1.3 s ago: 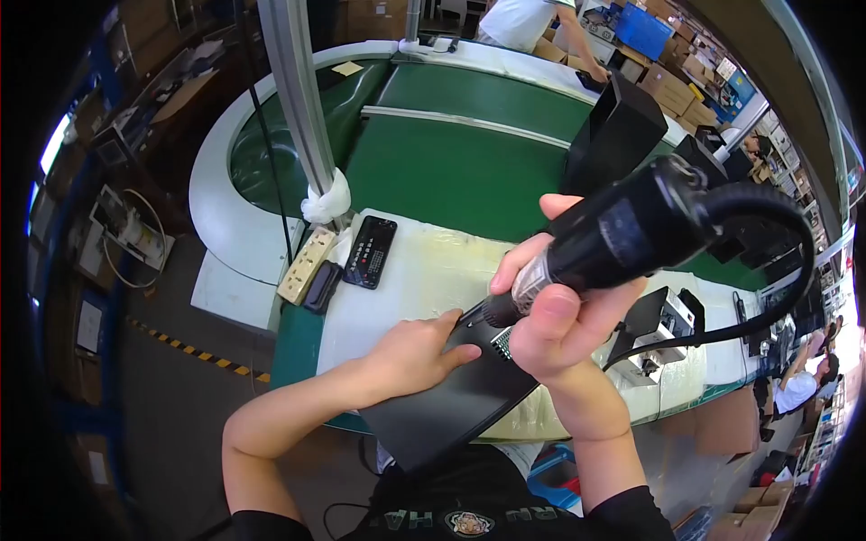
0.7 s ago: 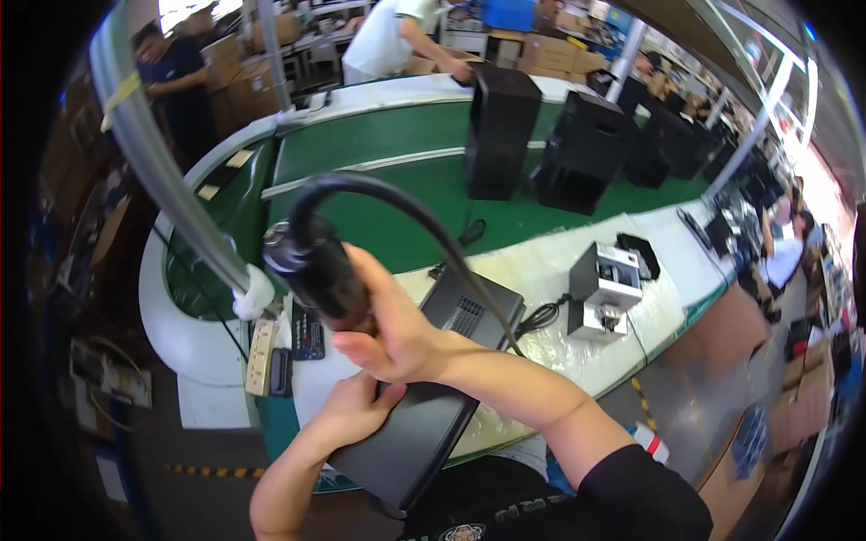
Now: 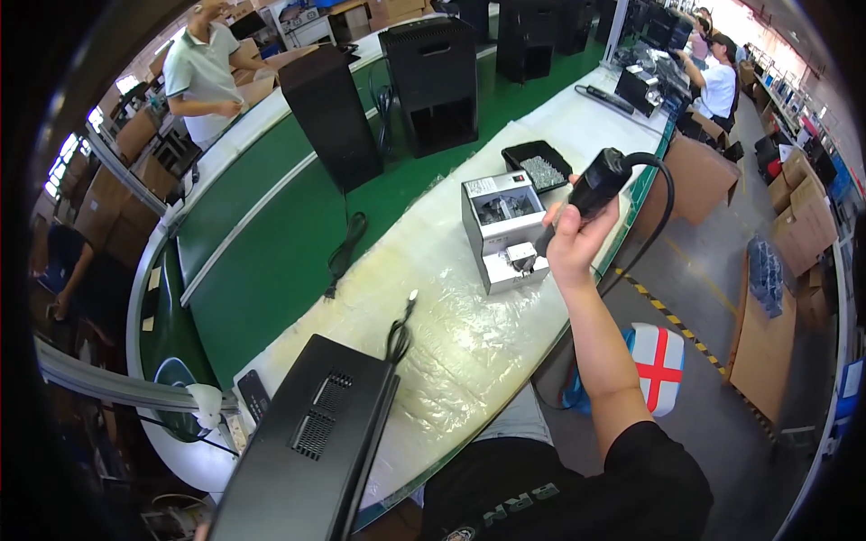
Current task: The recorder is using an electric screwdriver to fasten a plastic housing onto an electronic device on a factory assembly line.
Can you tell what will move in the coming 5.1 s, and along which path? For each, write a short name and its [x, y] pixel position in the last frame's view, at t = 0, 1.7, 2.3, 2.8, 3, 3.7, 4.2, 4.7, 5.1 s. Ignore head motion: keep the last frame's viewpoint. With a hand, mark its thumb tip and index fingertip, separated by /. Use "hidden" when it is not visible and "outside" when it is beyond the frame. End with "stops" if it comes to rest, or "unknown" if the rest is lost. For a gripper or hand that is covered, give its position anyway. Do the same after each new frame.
black electric screwdriver: [585, 199] [167, 41] [629, 134] [579, 197] [553, 201] [301, 95] [186, 142] [124, 114] [624, 125]
black plastic device housing with cord: [309, 446] [339, 471] [328, 465] [350, 444] [321, 464] [351, 469] [345, 473] [338, 471] [315, 459]
left hand: outside/[207, 511] [372, 405]/[351, 330] [323, 370]/[317, 345] [350, 409]/[320, 346] [345, 427]/[322, 348] [372, 404]/[343, 351] [370, 405]/[338, 362] [370, 411]/[338, 354] [256, 490]/[238, 416]

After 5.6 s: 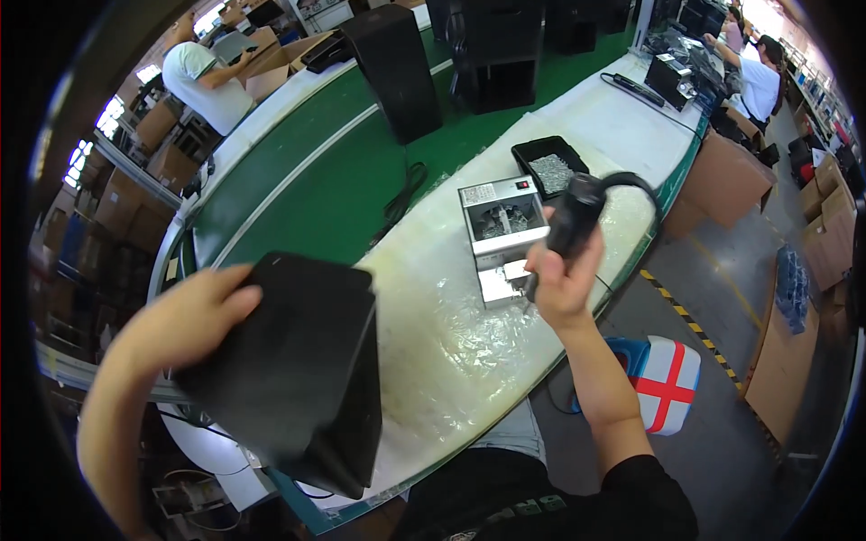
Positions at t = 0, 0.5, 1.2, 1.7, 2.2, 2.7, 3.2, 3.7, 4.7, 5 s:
black electric screwdriver: [568, 230] [643, 292] [214, 186] [227, 197] [241, 184] [565, 229] [204, 328] [181, 345] [537, 236] [550, 242]
black plastic device housing with cord: [291, 372] [354, 313] [355, 324] [355, 320] [343, 325] [355, 313] [342, 330] [350, 356] [356, 311] [347, 318]
left hand: [263, 297]/[258, 283] [364, 168]/[365, 199] [336, 324]/[306, 284] [342, 322]/[311, 285] [296, 339]/[273, 314] [308, 391]/[284, 373] [325, 384]/[300, 368] [330, 379]/[302, 366] [312, 387]/[288, 370] [307, 391]/[286, 375]
right hand: [552, 254]/[582, 208] [674, 300]/[675, 235] [207, 221]/[219, 144] [224, 234]/[226, 172] [243, 221]/[252, 148] [548, 238]/[591, 197] [171, 378]/[197, 239] [172, 382]/[180, 291] [507, 256]/[574, 195] [532, 262]/[583, 216]

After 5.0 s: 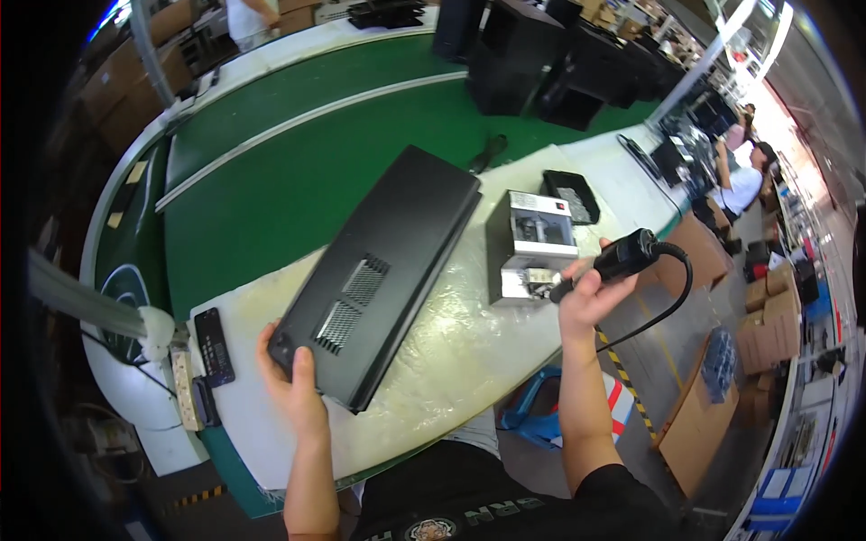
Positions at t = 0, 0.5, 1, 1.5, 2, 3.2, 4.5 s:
black electric screwdriver: [609, 264] [359, 217] [264, 221] [198, 234] [480, 292] [473, 313] [469, 309]
black plastic device housing with cord: [376, 277] [383, 305] [407, 288] [398, 265] [313, 236] [424, 111] [424, 111]
left hand: [305, 349]/[277, 324] [337, 342]/[302, 318] [342, 346]/[303, 317] [338, 361]/[322, 330] [288, 305]/[294, 289] [314, 246]/[302, 224] [334, 334]/[332, 326]
right hand: [595, 275]/[635, 253] [235, 353]/[303, 135] [190, 344]/[211, 219] [201, 318]/[207, 191] [482, 315]/[499, 278] [472, 270]/[464, 229] [510, 158]/[510, 159]

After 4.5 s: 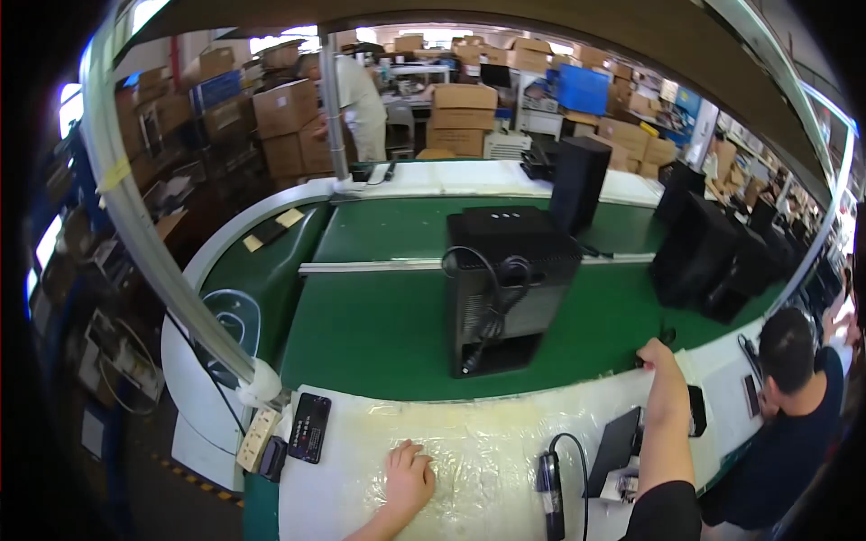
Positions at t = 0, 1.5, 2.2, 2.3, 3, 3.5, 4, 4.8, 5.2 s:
black electric screwdriver: [551, 494] [551, 494] [551, 494] [551, 494] [551, 494] [542, 473] [697, 515] [699, 482] [572, 421]
black plastic device housing with cord: [693, 254] [642, 287] [661, 277] [678, 286] outside outside [434, 527] [443, 539] [451, 533]
left hand: [416, 473]/[418, 466] [633, 248]/[617, 244] [670, 271]/[648, 267] [666, 278]/[647, 271] outside/[340, 505] outside/[350, 512] outside/[342, 538] [492, 480]/[467, 424] [495, 479]/[474, 426]
right hand: [620, 344]/[620, 344] [490, 423]/[503, 420] [524, 425]/[529, 416] [523, 441]/[528, 430] outside [535, 490]/[557, 475] [717, 501]/[735, 476] [733, 479]/[758, 423] [588, 410]/[630, 358]

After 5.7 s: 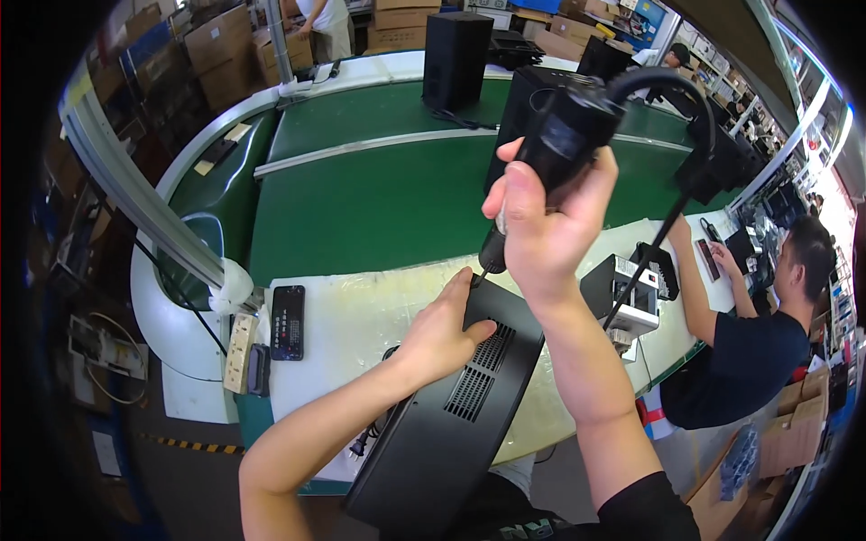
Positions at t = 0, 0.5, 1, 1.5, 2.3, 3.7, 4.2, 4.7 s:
black electric screwdriver: [544, 169] [718, 306] [682, 336] [600, 333] [462, 334] [811, 131] [692, 39] [657, 16]
black plastic device housing with cord: [447, 406] [456, 401] [481, 385] [467, 395] [447, 415] [512, 328] stops
left hand: [489, 327]/[463, 274] [419, 436]/[397, 367] [453, 413]/[427, 348] [468, 409]/[433, 350] [463, 410]/[432, 354] [545, 294]/[524, 218] stops
right hand: [516, 167]/[562, 131] [715, 296]/[745, 274] [690, 326]/[712, 310] [640, 398]/[690, 202] [441, 404]/[523, 198] unknown

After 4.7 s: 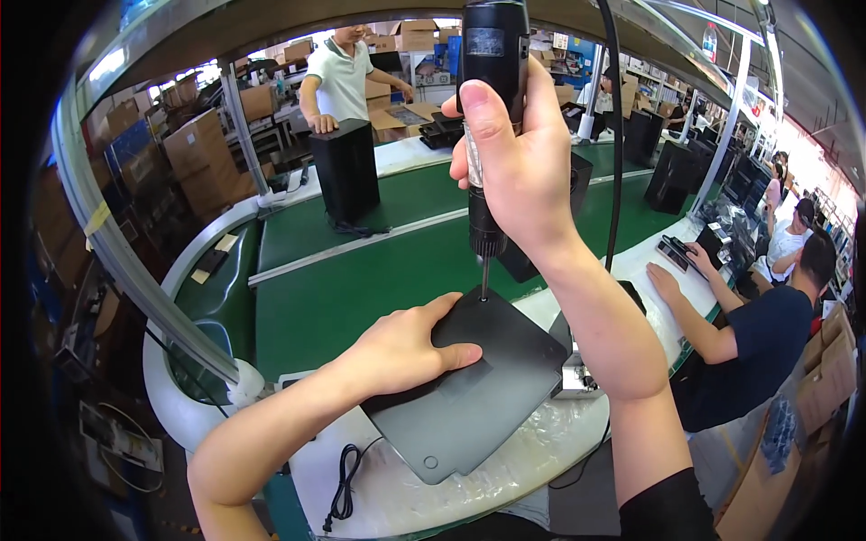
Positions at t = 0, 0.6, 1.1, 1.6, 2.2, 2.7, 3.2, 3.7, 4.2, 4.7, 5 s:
black electric screwdriver: [490, 128] [720, 324] [643, 345] [623, 326] [443, 307] [440, 306] [423, 308] [653, 345] [639, 365] [375, 412] [327, 424]
black plastic device housing with cord: [463, 383] [420, 384] [428, 433] [447, 424] [448, 440] [448, 439] [449, 441] [448, 421] [450, 430] [427, 450] [425, 458]
left hand: [479, 353]/[457, 297] [322, 394]/[352, 383] [403, 364]/[397, 379] [427, 425]/[416, 404] [433, 432]/[414, 414] [434, 432]/[417, 406] [429, 434]/[413, 407] [345, 465]/[339, 439] [367, 467]/[357, 447] [387, 465]/[375, 444] [390, 463]/[377, 442]
right hand: [476, 86]/[482, 70] [746, 311]/[759, 279] [631, 347]/[663, 328] [658, 332]/[647, 261] [427, 328]/[457, 261] [421, 332]/[446, 272] [407, 334]/[431, 269] [649, 340]/[681, 322] [663, 362]/[659, 312] [393, 447]/[380, 318] [322, 461]/[329, 343]

